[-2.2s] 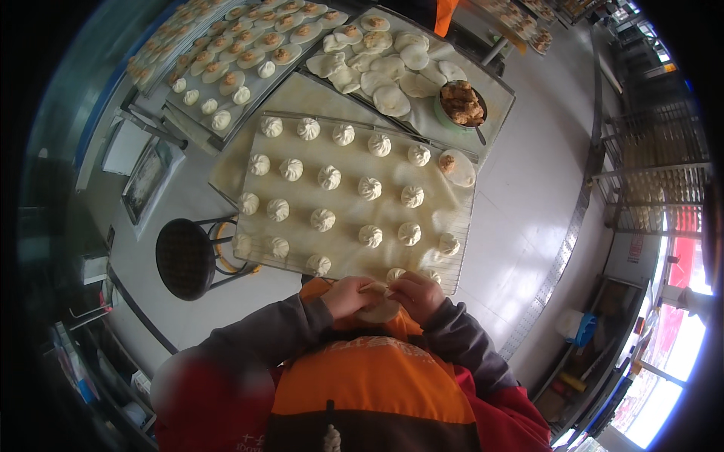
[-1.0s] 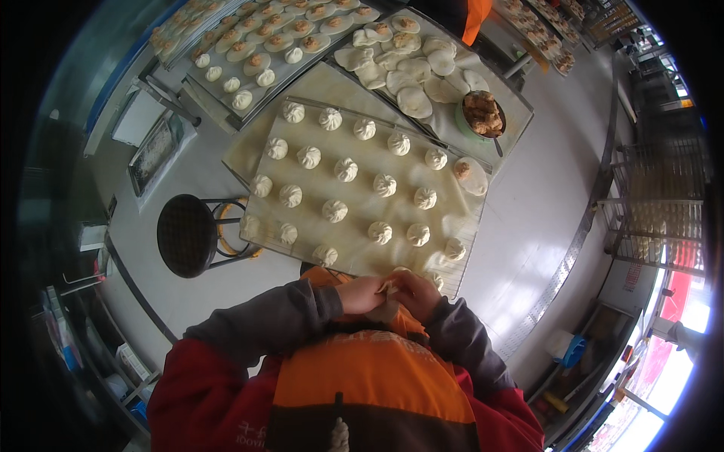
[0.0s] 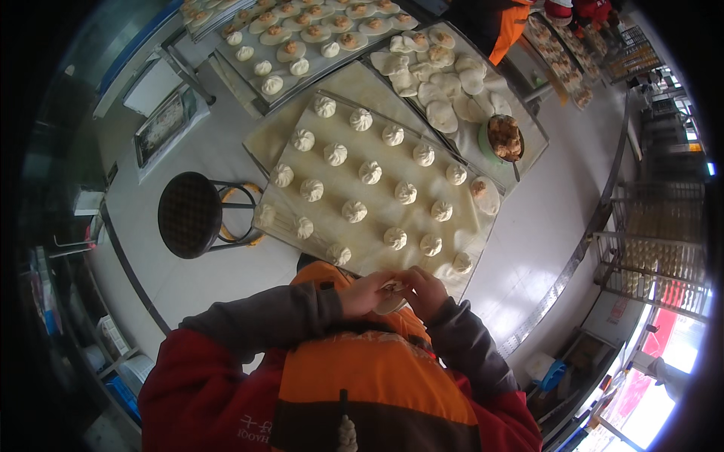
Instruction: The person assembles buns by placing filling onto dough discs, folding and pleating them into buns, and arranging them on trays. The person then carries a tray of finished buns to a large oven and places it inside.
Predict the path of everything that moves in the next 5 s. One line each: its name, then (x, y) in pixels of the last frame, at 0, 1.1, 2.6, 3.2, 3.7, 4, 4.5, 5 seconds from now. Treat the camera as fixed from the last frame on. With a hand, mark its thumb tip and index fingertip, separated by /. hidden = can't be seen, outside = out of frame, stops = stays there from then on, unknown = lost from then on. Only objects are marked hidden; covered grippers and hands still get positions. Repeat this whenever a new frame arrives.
pleated white bun: (390, 297) (382, 285) (383, 288) (374, 285) (396, 277) (403, 281) (437, 278) (476, 232)
left hand: (395, 290)/(405, 281) (385, 262)/(394, 272) (386, 269)/(391, 278) (374, 248)/(384, 284) (388, 250)/(398, 274) (402, 263)/(406, 275) (430, 241)/(443, 269) (471, 197)/(463, 187)
right hand: (402, 289)/(402, 280) (390, 284)/(392, 276) (397, 284)/(395, 281) (389, 291)/(389, 281) (402, 283)/(404, 278) (410, 283)/(411, 276) (425, 292)/(439, 265) (466, 240)/(477, 222)

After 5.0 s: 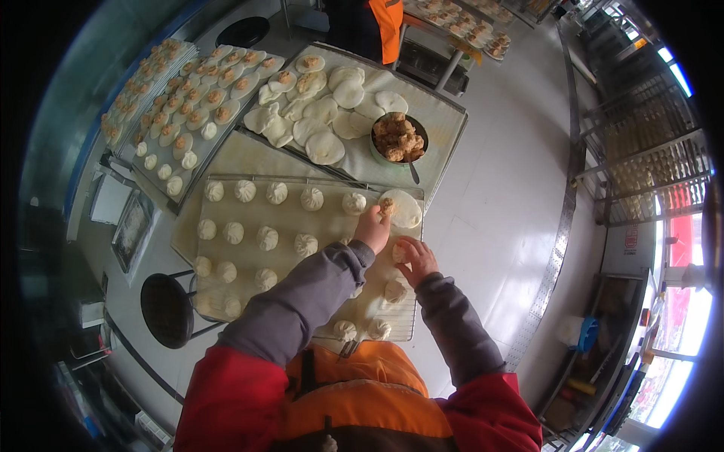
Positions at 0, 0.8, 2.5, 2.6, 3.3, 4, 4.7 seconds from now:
dough disc with filling (bun): (398, 209) (406, 201) (433, 212) (434, 214) (380, 320) (349, 337) (350, 351)
left hand: (388, 216)/(379, 208) (401, 209)/(409, 193) (425, 201)/(424, 198) (427, 205)/(426, 199) (380, 324)/(385, 307) (351, 333)/(355, 324) (357, 348)/(360, 330)
right hand: (400, 262)/(403, 240) (409, 204)/(414, 203) (431, 206)/(423, 203) (436, 211)/(427, 206) (399, 314)/(395, 304) (364, 330)/(363, 321) (360, 344)/(360, 338)

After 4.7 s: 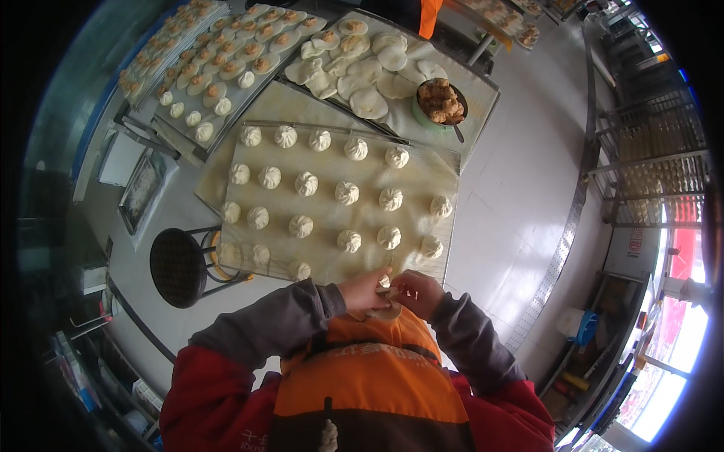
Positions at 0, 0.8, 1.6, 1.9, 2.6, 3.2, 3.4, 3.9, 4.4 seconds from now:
dough disc with filling (bun): (387, 303) (381, 304) (378, 301) (376, 300) (371, 298) (372, 283) (366, 281) stops
left hand: (392, 301)/(393, 284) (383, 293)/(389, 288) (380, 292)/(388, 285) (380, 291)/(389, 286) (373, 283)/(386, 279) (375, 277)/(383, 269) (361, 256)/(376, 264) (363, 258)/(377, 270) (368, 262)/(378, 275)
right hand: (396, 296)/(396, 290) (392, 296)/(390, 287) (389, 290)/(384, 283) (388, 290)/(379, 285) (380, 286)/(376, 278) (382, 277)/(375, 271) (378, 275)/(373, 271) (378, 280)/(373, 274) (377, 283)/(374, 280)

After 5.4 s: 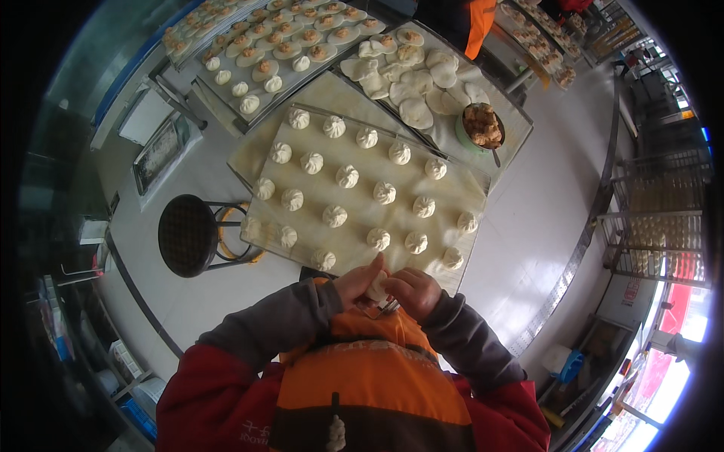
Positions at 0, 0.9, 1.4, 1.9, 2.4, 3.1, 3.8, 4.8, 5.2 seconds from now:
dough disc with filling (bun): (379, 287) (387, 276) (388, 281) (425, 256) (378, 269) (429, 248) (477, 190) stops
left hand: (378, 253)/(390, 285) (376, 250)/(395, 263) (385, 249)/(400, 274) (412, 225)/(432, 244) (363, 243)/(385, 258) (416, 225)/(435, 239) (398, 221)/(408, 226) (305, 253)/(322, 255) (298, 251)/(315, 253)
right hand: (388, 298)/(388, 282) (396, 280)/(398, 271) (397, 294)/(394, 286) (435, 260)/(440, 228) (471, 187)/(470, 179) (482, 181)/(485, 178) (467, 199)/(478, 178) (433, 176)/(434, 155) (426, 177)/(428, 159)

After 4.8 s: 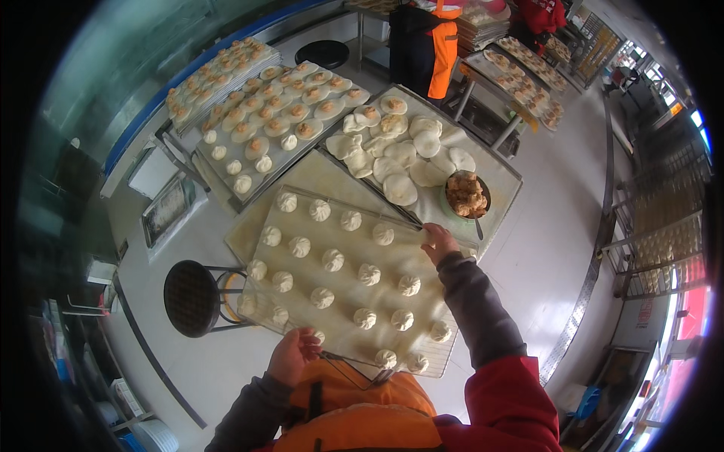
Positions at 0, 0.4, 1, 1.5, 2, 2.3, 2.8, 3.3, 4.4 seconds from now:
left hand: (296, 331)/(311, 332) (289, 328)/(305, 330) (256, 322)/(271, 322) (249, 315)/(259, 312) (348, 337)/(354, 321) (365, 324)/(379, 314) (365, 323)/(379, 304) (372, 282)/(384, 267) (406, 327)/(422, 320)
right hand: (421, 249)/(421, 228) (414, 250)/(415, 233) (380, 244)/(382, 224) (383, 239)/(389, 219) (415, 341)/(420, 326) (399, 326)/(408, 307) (404, 301)/(415, 276) (413, 290)/(414, 267) (420, 372)/(435, 359)

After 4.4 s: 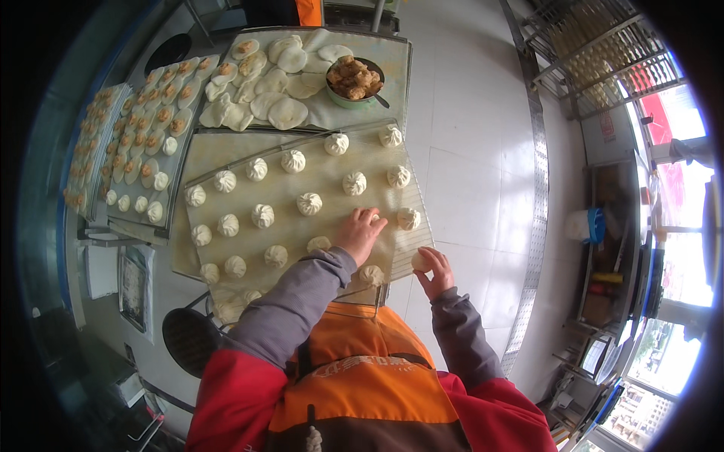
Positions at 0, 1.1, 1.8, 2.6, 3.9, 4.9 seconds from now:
pleated white bun: (398, 176) (398, 176) (398, 176) (398, 176) (397, 177) (441, 160)
dough disc with filling (bun): (390, 136) (390, 136) (390, 136) (390, 136) (383, 136) (458, 200)
cloth-lined wire tray: (300, 223) (300, 223) (300, 223) (300, 223) (286, 227) (370, 187)
pleated white bun: (170, 146) (170, 146) (183, 143) (335, 288) (339, 290) (323, 128)
pleated white bun: (336, 144) (336, 144) (336, 144) (336, 144) (327, 146) (422, 213)
pleated white bun: (293, 160) (293, 160) (293, 160) (293, 160) (285, 165) (388, 235)
pleated white bun: (319, 245) (319, 245) (319, 245) (319, 245) (323, 251) (345, 160)
pleated white bun: (371, 219) (365, 227) (365, 227) (365, 227) (370, 226) (386, 136)
pleated white bun: (309, 203) (309, 203) (309, 203) (309, 203) (310, 208) (362, 199)
pleated white bun: (354, 183) (354, 183) (354, 183) (354, 183) (358, 185) (407, 167)
pleated white bun: (421, 261) (414, 260) (414, 260) (414, 260) (410, 260) (416, 102)
pleated white bun: (371, 275) (377, 270) (369, 269) (369, 269) (375, 270) (365, 109)
left hand: (374, 235)/(384, 220) (356, 237)/(360, 207) (184, 146)/(180, 139) (336, 296)/(344, 283) (255, 154)/(254, 153) (314, 120)/(321, 123)
right hand: (416, 271)/(421, 250) (379, 282)/(378, 254) (369, 303)/(366, 289) (393, 320)/(393, 307) (294, 311)/(293, 305) (343, 277)/(347, 270)

